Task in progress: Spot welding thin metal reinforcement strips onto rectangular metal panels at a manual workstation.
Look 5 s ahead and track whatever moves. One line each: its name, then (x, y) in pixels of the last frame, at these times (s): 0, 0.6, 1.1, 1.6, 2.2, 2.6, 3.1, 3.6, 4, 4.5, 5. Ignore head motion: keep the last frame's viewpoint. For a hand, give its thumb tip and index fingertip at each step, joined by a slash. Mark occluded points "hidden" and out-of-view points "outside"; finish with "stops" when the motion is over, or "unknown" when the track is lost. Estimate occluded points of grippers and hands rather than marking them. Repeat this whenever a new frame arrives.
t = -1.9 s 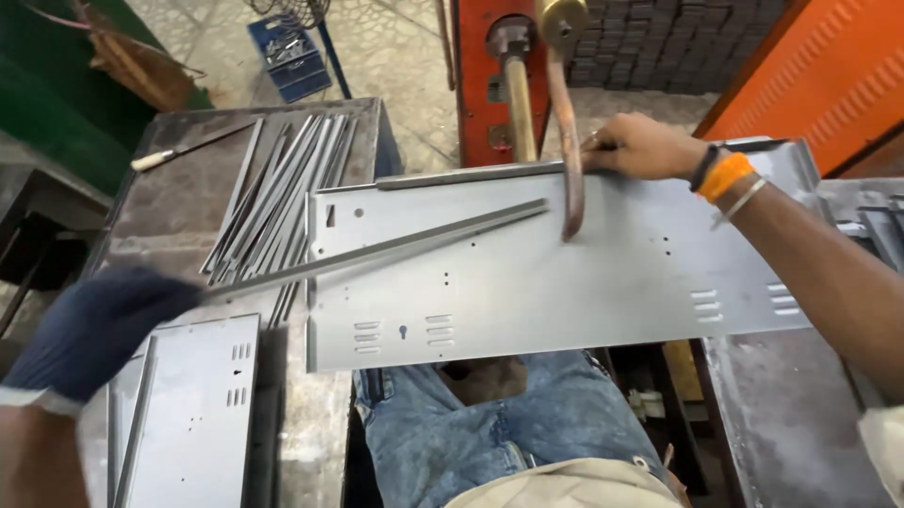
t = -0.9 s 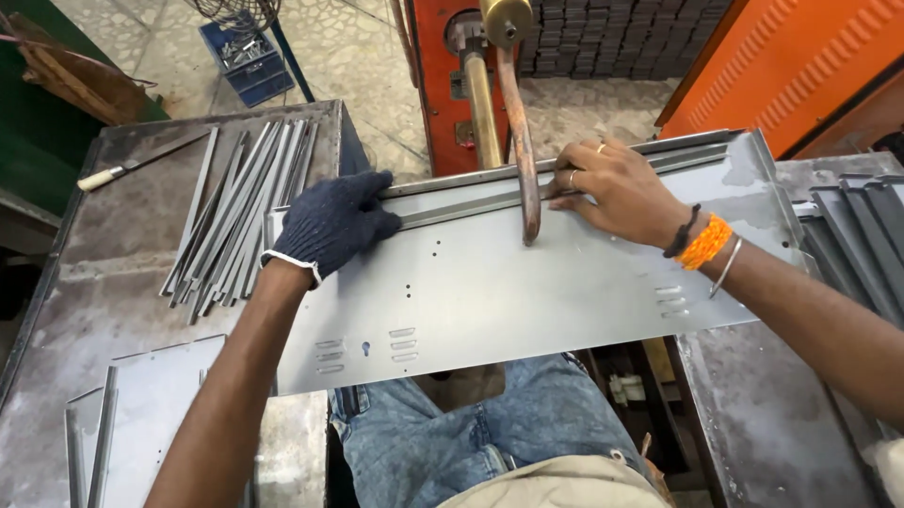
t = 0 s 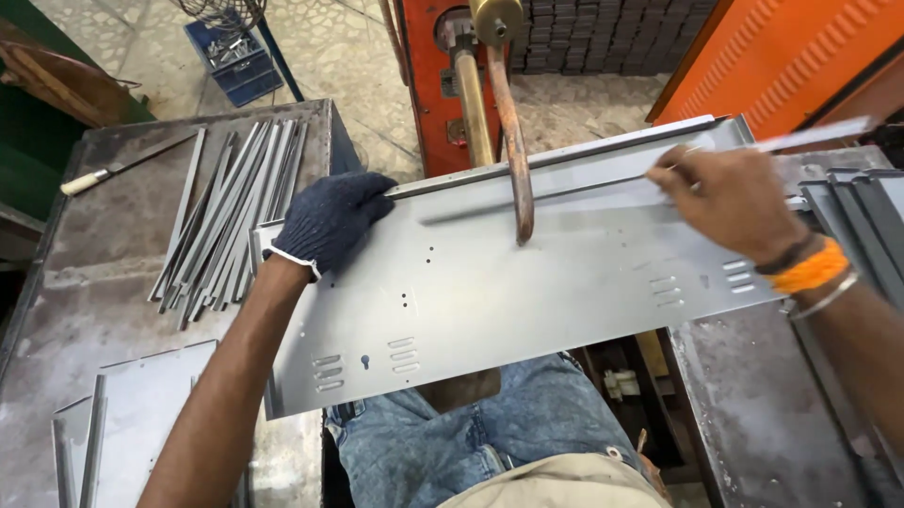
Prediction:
grey perforated metal panel: (525, 265) (532, 262) (535, 264) (529, 267) (530, 262) (537, 264) (534, 263) (522, 270) (545, 333) (589, 325) (640, 323)
thin metal reinforcement strip: (643, 175) (592, 186) (550, 194) (538, 186) (512, 177) (512, 178) (512, 175) (511, 186) (533, 236) (569, 233) (619, 241)
long metal spacer bar: (525, 161) (534, 162) (538, 163) (534, 163) (515, 164) (513, 166) (512, 166) (512, 174) (533, 225) (573, 223) (623, 230)
left hand: (390, 201)/(392, 189) (393, 195)/(396, 180) (397, 194)/(399, 180) (395, 198)/(397, 184) (292, 221)/(294, 201) (299, 203)/(303, 178) (324, 202)/(319, 181) (311, 215)/(323, 199) (327, 266)/(333, 255) (366, 260)/(368, 254) (416, 265)/(418, 261)
right hand: (656, 178)/(664, 174) (797, 78)/(778, 72) (547, 191)/(553, 188) (560, 181)/(561, 151) (562, 165)/(552, 149) (553, 168)/(542, 157) (548, 170)/(537, 155) (550, 174)/(568, 171) (565, 227)/(588, 221) (612, 220)/(620, 210) (655, 233)/(673, 232)

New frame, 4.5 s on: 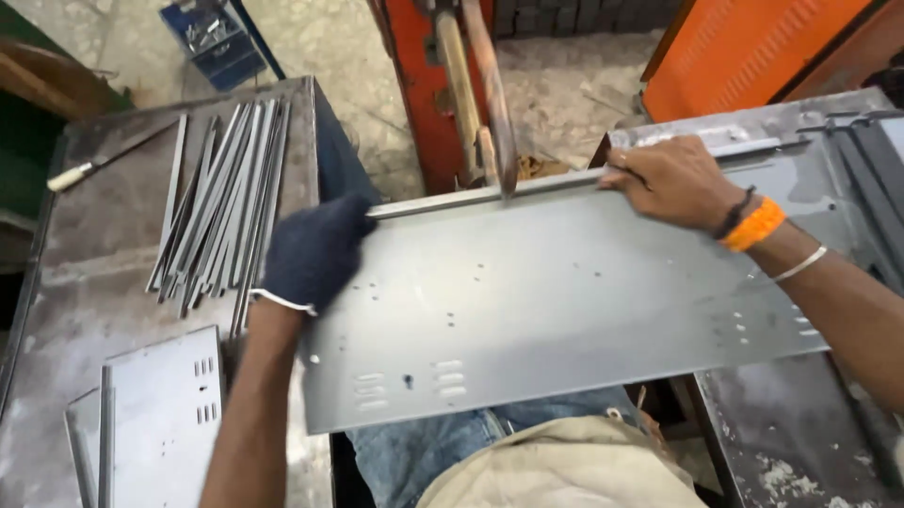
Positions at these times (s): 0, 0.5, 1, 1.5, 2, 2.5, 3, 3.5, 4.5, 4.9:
grey perforated metal panel: (590, 282) (644, 278) (710, 268) (666, 274) (451, 321) (452, 323) (366, 341) (370, 358) (436, 387) (428, 386)
thin metal reinforcement strip: (568, 190) (619, 196) (684, 175) (641, 178) (445, 220) (448, 225) (362, 241) (367, 262) (420, 311) hidden
long metal spacer bar: (572, 179) (623, 184) (687, 164) (644, 166) (446, 211) (449, 215) (363, 230) (367, 251) (426, 300) (504, 269)
left hand: (364, 226)/(365, 220) (414, 229)/(415, 225) (459, 163)/(470, 150) (464, 198)/(446, 146) (260, 268)/(242, 249) (263, 271)/(242, 259) (187, 286)/(171, 309) (192, 314)/(171, 330) (415, 352)/(395, 333) (409, 337)/(393, 321)
right hand: (612, 176)/(621, 165) (657, 188)/(675, 186) (710, 173)/(742, 151) (662, 178)/(689, 173) (579, 189)/(579, 174) (573, 198)/(581, 189) (561, 181)/(542, 168) (571, 198)/(547, 184) (459, 330)/(444, 284) (507, 270)/(487, 256)

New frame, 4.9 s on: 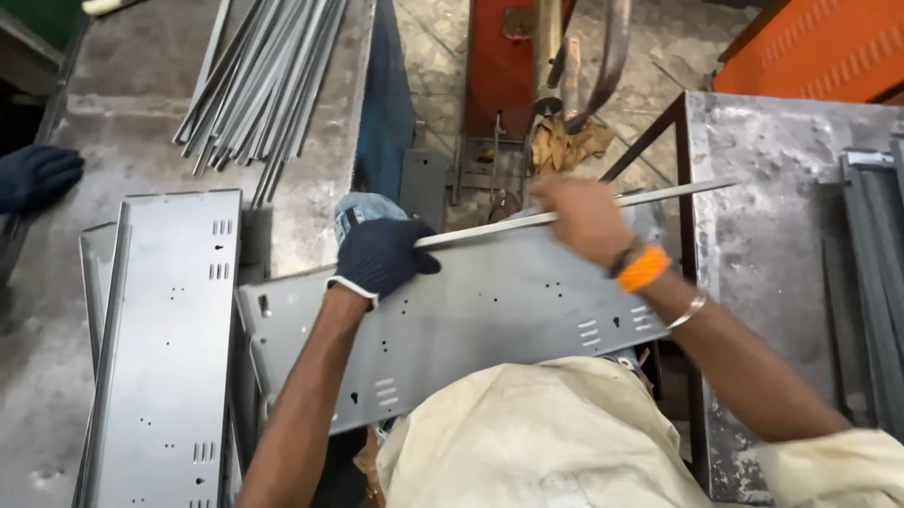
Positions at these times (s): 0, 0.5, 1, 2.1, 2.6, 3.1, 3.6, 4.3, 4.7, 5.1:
grey perforated metal panel: (459, 313) (195, 356) (160, 279) stops
long metal spacer bar: (551, 216) (596, 258) (647, 298) outside outside outside outside outside outside (884, 169)
grey perforated metal panel: hidden hidden outside outside outside outside outside outside outside (770, 208)
left hand: (435, 264)/(421, 244) (86, 388)/(85, 392) (442, 257)/(434, 231) (680, 341)/(686, 325) (778, 388)/(778, 377) (781, 381)/(773, 378) (741, 362)/(739, 367) (710, 323)/(702, 322) (766, 306)/(762, 292) (651, 217)/(642, 187)
right hand: (553, 218)/(536, 199) (576, 264)/(583, 254) (628, 294)/(636, 292) (891, 331)/outside outside outside outside outside outside (833, 198)/(818, 189)

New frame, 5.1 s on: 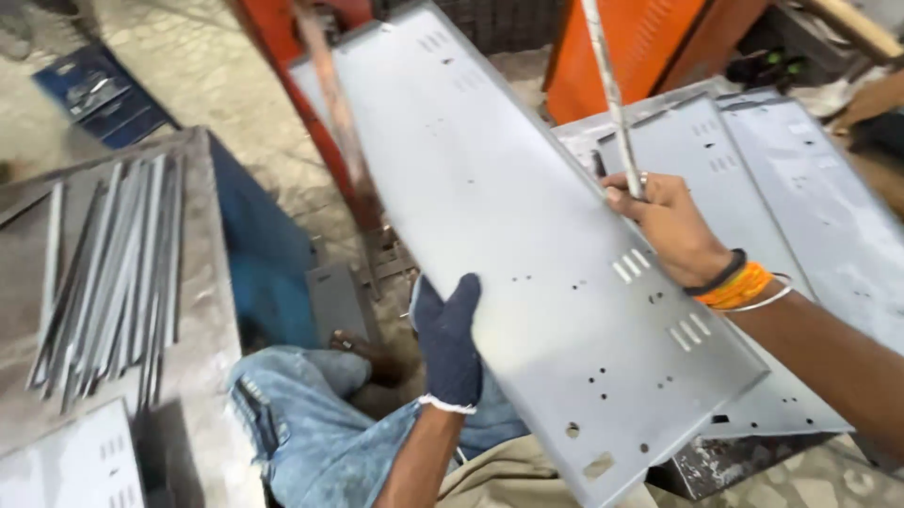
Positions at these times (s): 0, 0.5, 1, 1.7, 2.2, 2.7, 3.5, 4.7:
long metal spacer bar: (629, 162) (549, 168) (521, 166) (389, 159) (398, 158) (404, 155) (386, 151) (378, 148)
grey perforated metal panel: (516, 254) (382, 266) (362, 260) (393, 257) (416, 256) (402, 245) (396, 243) (408, 236)
left hand: (473, 279)/(462, 254) (317, 296)/(324, 273) (241, 296)/(201, 208) (211, 222)/(213, 208) (52, 290)/(49, 280) (170, 350)/(168, 340) (202, 410)/(221, 413) outside
right hand: (610, 197)/(600, 193) (539, 179)/(528, 192) (503, 182)/(508, 168) (390, 156)/(400, 151) (393, 170)/(405, 155) (433, 164)/(439, 152) (422, 152)/(422, 144) (387, 150)/(387, 141)

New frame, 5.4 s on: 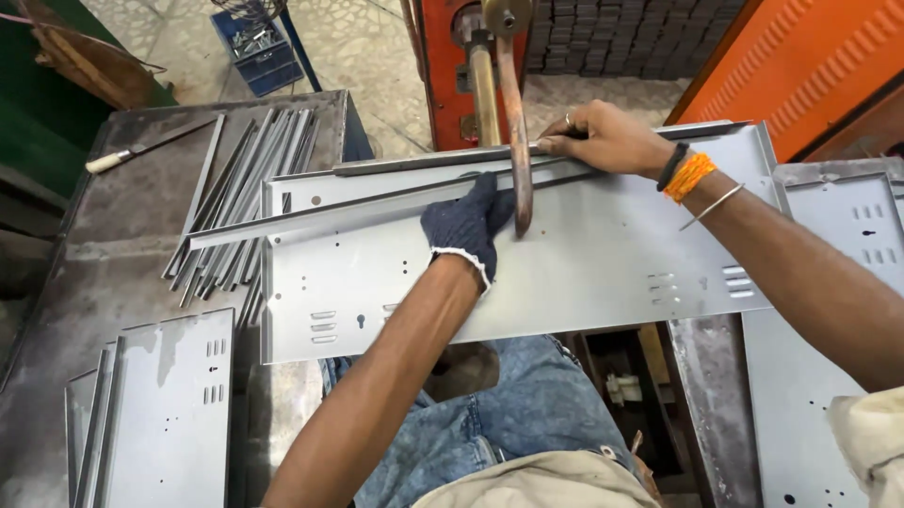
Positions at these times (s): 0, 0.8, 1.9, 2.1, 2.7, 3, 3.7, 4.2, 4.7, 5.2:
long metal spacer bar: (537, 150) (547, 149) (550, 160) (549, 158) (537, 160) (528, 161) (530, 161) (537, 160) (559, 223) (574, 232)
grey perforated metal panel: (530, 247) (533, 248) (551, 258) (549, 260) (542, 258) (540, 258) (531, 257) (535, 260) (553, 333) (562, 340)
thin metal reinforcement strip: (403, 203) (483, 165) (530, 166) (537, 169) (529, 172) (525, 175) (527, 173) (534, 172) (558, 235) (572, 244)
left hand: (486, 176)/(487, 183) (243, 167)/(228, 142) (357, 163)/(333, 153) (370, 167)/(347, 156) (319, 180)/(328, 164) (319, 178)/(328, 161) (351, 183)/(355, 161) (344, 185)/(349, 172) (354, 245)/(350, 239) (361, 258)/(358, 251)
right hand: (546, 145)/(542, 140) (579, 159)/(551, 139) (577, 172)/(559, 147) (588, 171)/(555, 144) (594, 169)/(556, 147) (598, 173)/(569, 166) (589, 170)/(556, 161) (614, 160)/(617, 154) (632, 219)/(651, 222) (635, 232)/(652, 230)

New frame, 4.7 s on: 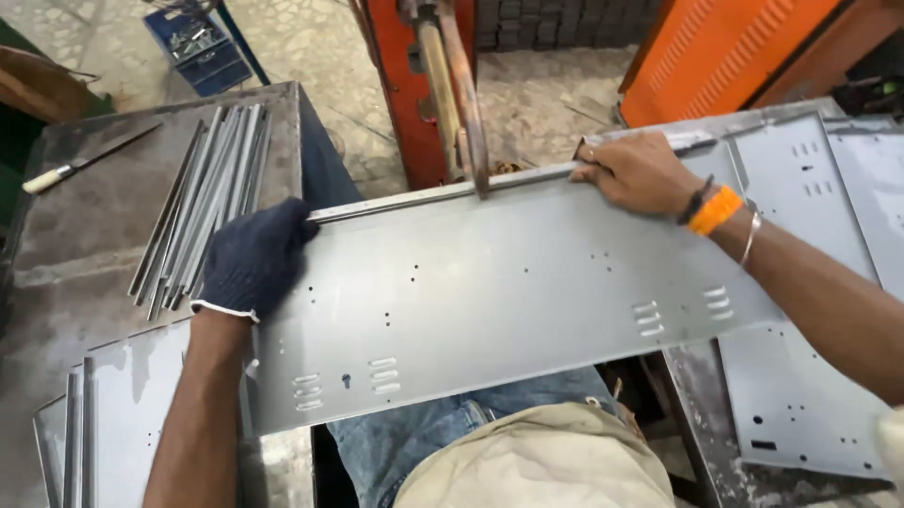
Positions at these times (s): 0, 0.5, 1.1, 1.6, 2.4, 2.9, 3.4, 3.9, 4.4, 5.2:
long metal spacer bar: (508, 178) (524, 185) (576, 170) (603, 158) (641, 157) (445, 181) (408, 198) (402, 213) (312, 221) (325, 247)
grey perforated metal panel: (516, 285) (526, 291) (578, 278) (615, 262) (638, 263) (449, 282) (406, 306) (406, 318) (304, 335) (333, 353)
thin metal reinforcement strip: (508, 189) (524, 196) (575, 181) (603, 169) (640, 167) (444, 194) (407, 210) (401, 224) (311, 235) (324, 258)
left hand: (307, 225)/(303, 219) (316, 237)/(312, 231) (384, 215)/(378, 214) (416, 195)/(401, 185) (430, 171)/(422, 154) (264, 229)/(240, 216) (464, 194)/(443, 191) (466, 213)/(438, 208) (372, 224)/(347, 218) (382, 244)/(352, 252)
right hand: (578, 166)/(597, 167) (583, 178)/(599, 175) (640, 172)/(666, 154) (661, 158)/(701, 147) (691, 167)/(734, 158) (582, 156)/(595, 151) (543, 174)/(558, 169) (536, 186)/(532, 167) (535, 187)/(509, 168) (565, 191)/(522, 151)

